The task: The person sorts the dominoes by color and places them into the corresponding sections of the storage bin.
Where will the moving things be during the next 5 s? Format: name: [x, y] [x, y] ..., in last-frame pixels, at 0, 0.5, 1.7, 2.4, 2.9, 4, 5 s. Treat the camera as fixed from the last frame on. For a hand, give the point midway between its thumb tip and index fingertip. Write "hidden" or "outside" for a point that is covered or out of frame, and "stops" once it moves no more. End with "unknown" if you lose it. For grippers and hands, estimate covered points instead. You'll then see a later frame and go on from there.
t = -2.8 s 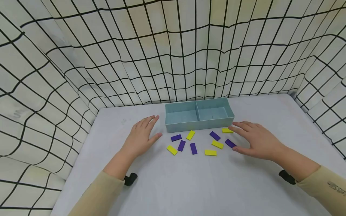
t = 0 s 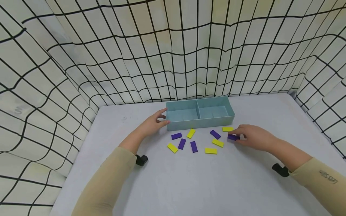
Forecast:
purple domino: [233, 137] [230, 131] [208, 115] [191, 108] [183, 113] [180, 116] [179, 116]
right hand: [225, 139] [224, 134] [202, 116] [185, 109] [177, 114] [173, 116] [170, 112]

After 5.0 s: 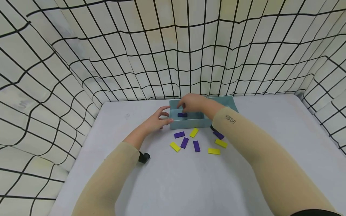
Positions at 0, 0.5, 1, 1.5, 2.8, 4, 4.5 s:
right hand: [173, 111] [175, 110] [191, 118] [207, 129] [210, 135] [211, 136] [213, 132]

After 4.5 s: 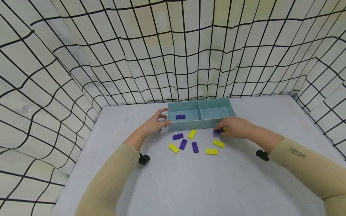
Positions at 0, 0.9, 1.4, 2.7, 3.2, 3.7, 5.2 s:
purple domino: [218, 131] [210, 118] [197, 111] [190, 115] stops
right hand: [211, 133] [202, 119] [190, 112] [183, 115] [183, 114] [183, 114] [182, 119]

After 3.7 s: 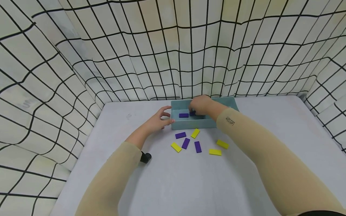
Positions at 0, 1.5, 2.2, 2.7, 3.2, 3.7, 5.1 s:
right hand: [187, 113] [185, 117] [192, 131] [191, 140] [190, 145] [189, 147] [192, 141]

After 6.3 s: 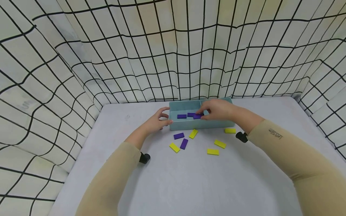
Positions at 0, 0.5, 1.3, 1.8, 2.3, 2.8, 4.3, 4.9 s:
purple domino: [198, 116] [193, 112] [190, 115] [191, 118] stops
right hand: [192, 117] [188, 114] [184, 116] [186, 118] [186, 117] [183, 115] [189, 123] [185, 133]

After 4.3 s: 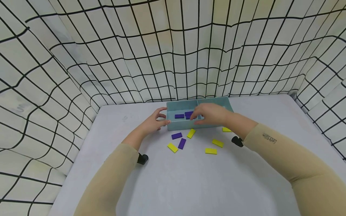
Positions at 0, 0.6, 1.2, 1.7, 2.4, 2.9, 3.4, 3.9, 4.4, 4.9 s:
purple domino: [182, 144] [182, 144] [182, 144] [182, 145] [182, 145] [182, 141] [183, 125] [182, 114] [181, 116] [180, 119]
right hand: [186, 123] [182, 133] [175, 141] [176, 144] [176, 146] [176, 142] [178, 126] [175, 116] stops

